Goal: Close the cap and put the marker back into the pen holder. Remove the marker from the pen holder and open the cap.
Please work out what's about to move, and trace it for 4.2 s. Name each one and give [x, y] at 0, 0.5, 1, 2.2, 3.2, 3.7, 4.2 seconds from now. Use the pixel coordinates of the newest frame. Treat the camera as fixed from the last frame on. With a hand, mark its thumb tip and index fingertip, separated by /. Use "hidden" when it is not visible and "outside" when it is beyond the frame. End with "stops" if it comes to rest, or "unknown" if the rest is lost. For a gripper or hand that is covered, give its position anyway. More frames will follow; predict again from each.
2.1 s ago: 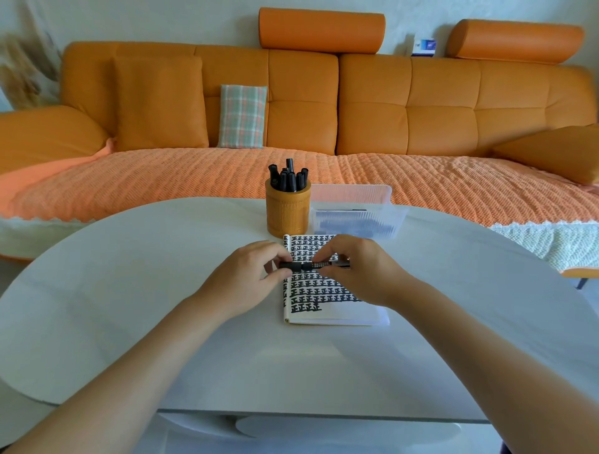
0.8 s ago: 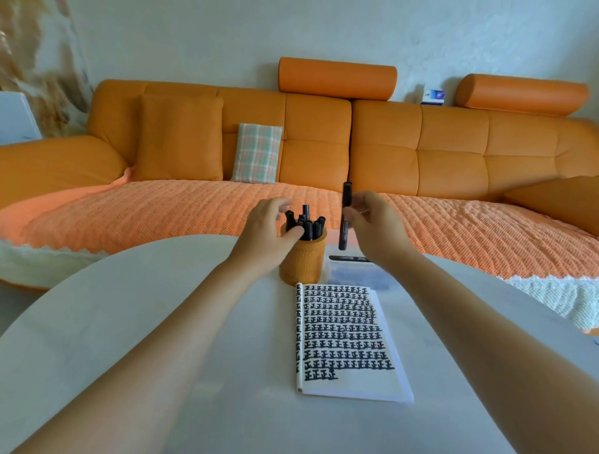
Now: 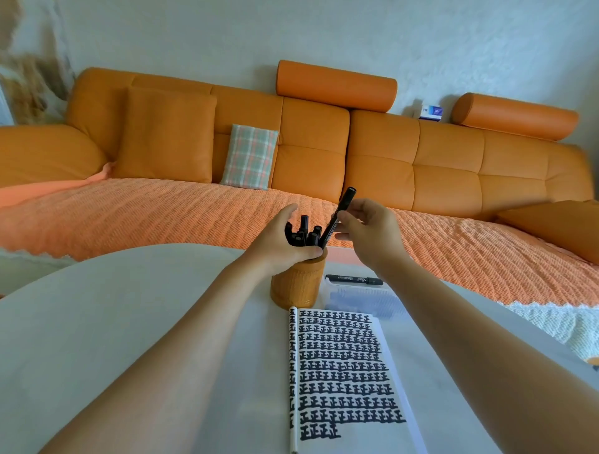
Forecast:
black marker: [337, 217] [323, 227] hidden hidden hidden hidden hidden
black marker: [355, 280] [355, 280] [355, 280] [370, 249] [344, 342] [340, 351] [353, 360]
left hand: [321, 246]/[298, 203] [324, 252]/[309, 211] [329, 234]/[329, 224] [342, 241]/[339, 219] [324, 353]/[320, 339] [320, 354]/[322, 344] [335, 355]/[321, 375]
right hand: [345, 214]/[340, 210] [323, 233]/[322, 231] [366, 263]/[351, 266] [375, 254]/[371, 249] [344, 339]/[345, 348] [339, 348]/[348, 363] [350, 365]/[357, 369]

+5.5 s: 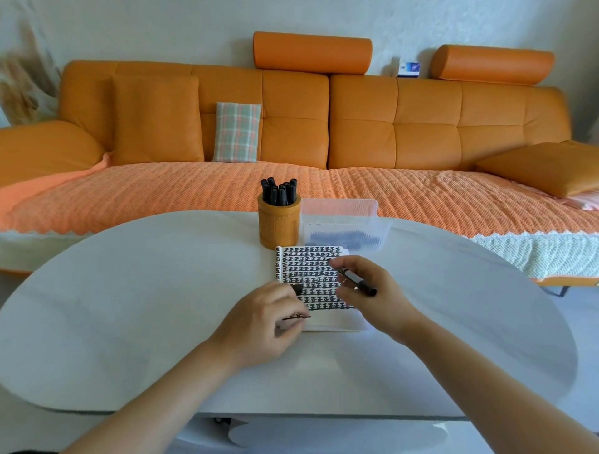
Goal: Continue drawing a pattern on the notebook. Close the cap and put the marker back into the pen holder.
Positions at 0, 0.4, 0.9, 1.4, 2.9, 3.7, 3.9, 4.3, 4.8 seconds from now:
black marker: [355, 279] [352, 298] [348, 307] [348, 312] [349, 261] [328, 276] [326, 279] [318, 280] [312, 271]
black marker cap: [296, 289] [290, 293] [290, 293] [290, 293] [292, 291] [292, 274] [295, 277] [294, 279] [298, 270]
left hand: [305, 318]/[306, 314] [300, 341]/[310, 326] [301, 338]/[309, 328] [301, 338]/[308, 331] [286, 279]/[291, 276] [294, 278]/[298, 271] [297, 280]/[300, 272] [302, 282]/[305, 273] [294, 271]/[302, 266]
right hand: [338, 287]/[330, 269] [323, 302]/[328, 300] [321, 312]/[333, 314] [321, 316]/[333, 316] [338, 268]/[324, 256] [331, 279]/[325, 271] [327, 282]/[323, 275] [325, 285]/[322, 276] [313, 270]/[327, 286]

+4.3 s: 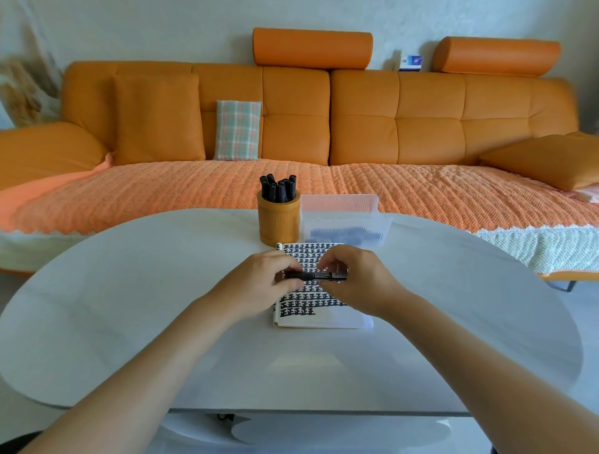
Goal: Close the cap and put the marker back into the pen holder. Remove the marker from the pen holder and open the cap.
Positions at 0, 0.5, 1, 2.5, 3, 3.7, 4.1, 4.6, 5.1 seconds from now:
black marker: [317, 276] [311, 267] [303, 204] hidden hidden hidden hidden hidden hidden
black marker: hidden hidden hidden hidden [326, 225] [332, 178] [318, 192] [299, 249] [304, 265]
left hand: [301, 279]/[304, 269] [293, 267]/[301, 263] [279, 207]/[282, 184] [302, 178]/[300, 170] [306, 195]/[293, 168] [307, 177]/[308, 160] [303, 197]/[304, 185] [289, 254]/[287, 244] [293, 266]/[296, 264]
right hand: [324, 281]/[321, 272] [312, 266]/[326, 283] [311, 213]/[303, 210] [332, 205]/[323, 209] [327, 225]/[327, 228] [324, 172]/[326, 173] [332, 197]/[332, 190] [296, 248]/[303, 261] [306, 263]/[322, 275]

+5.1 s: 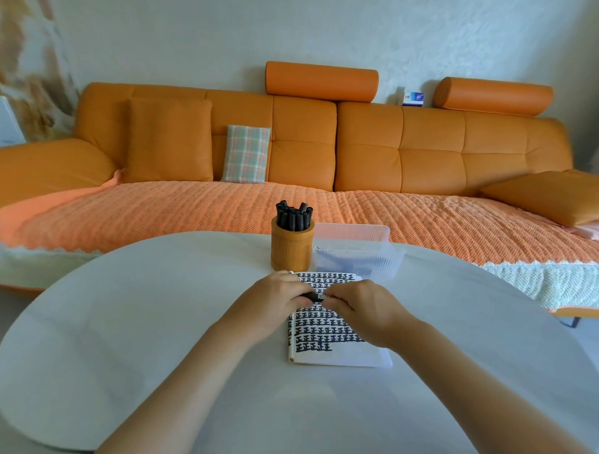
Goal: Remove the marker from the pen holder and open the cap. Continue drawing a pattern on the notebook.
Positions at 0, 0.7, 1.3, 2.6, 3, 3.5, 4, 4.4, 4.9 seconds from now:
black marker: [322, 298] [356, 294] [369, 307] [370, 342] [373, 344] [375, 343] [385, 328] [376, 295] [359, 294]
black marker cap: hidden [302, 304] [315, 312] [306, 315] [306, 315] [306, 315] [306, 315] [311, 312] [308, 294]
left hand: [310, 298]/[312, 295] [315, 305]/[310, 300] [324, 335]/[326, 328] [323, 374]/[330, 365] [323, 374]/[330, 366] [323, 373]/[330, 365] [323, 373]/[330, 364] [311, 305]/[315, 302] [311, 293]/[313, 288]
right hand: [324, 296]/[341, 309] [362, 296]/[353, 301] [380, 305]/[352, 292] [341, 345]/[352, 347] [341, 347]/[353, 350] [340, 347]/[351, 351] [346, 331]/[358, 334] [368, 294]/[346, 281] [358, 279]/[353, 271]

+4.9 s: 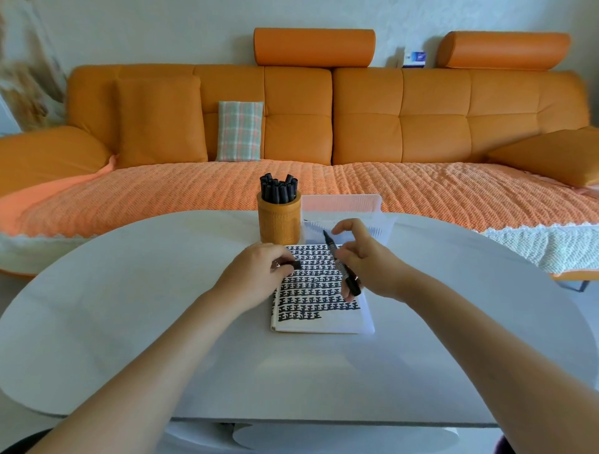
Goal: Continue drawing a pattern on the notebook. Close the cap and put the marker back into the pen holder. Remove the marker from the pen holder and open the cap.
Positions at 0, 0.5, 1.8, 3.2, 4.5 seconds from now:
black marker: [341, 263] [327, 261] [310, 236] hidden hidden
black marker: hidden hidden hidden [310, 222] [324, 190]
left hand: [293, 264]/[296, 259] [292, 264]/[297, 259] [288, 229]/[295, 222] [302, 174]/[300, 152] [312, 192]/[318, 181]
right hand: [340, 247]/[334, 240] [335, 257]/[324, 255] [313, 236]/[301, 230] [321, 189]/[304, 183] [342, 195]/[326, 185]

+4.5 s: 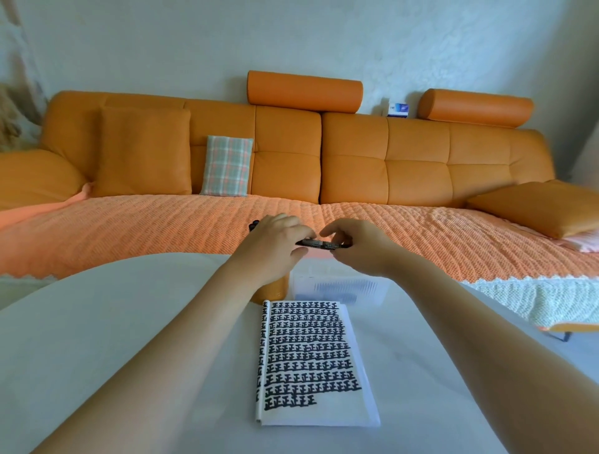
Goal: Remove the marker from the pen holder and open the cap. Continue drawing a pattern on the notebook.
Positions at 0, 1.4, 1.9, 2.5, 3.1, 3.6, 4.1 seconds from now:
black marker: [320, 244] [318, 345] [326, 341] [347, 328] [363, 357] [365, 386] [366, 391]
black marker cap: hidden hidden [297, 346] [283, 365] [279, 380] stops
left hand: [307, 247]/[314, 235] [303, 343]/[301, 343] [291, 333]/[293, 344] [292, 356]/[293, 346] [307, 432]/[312, 425] [302, 448]/[309, 431] [303, 448]/[310, 433]
right hand: [340, 251]/[323, 240] [321, 348]/[319, 347] [331, 347]/[331, 349] [355, 331]/[341, 328] [344, 363]/[330, 358] [330, 396]/[344, 396] [332, 395]/[349, 397]

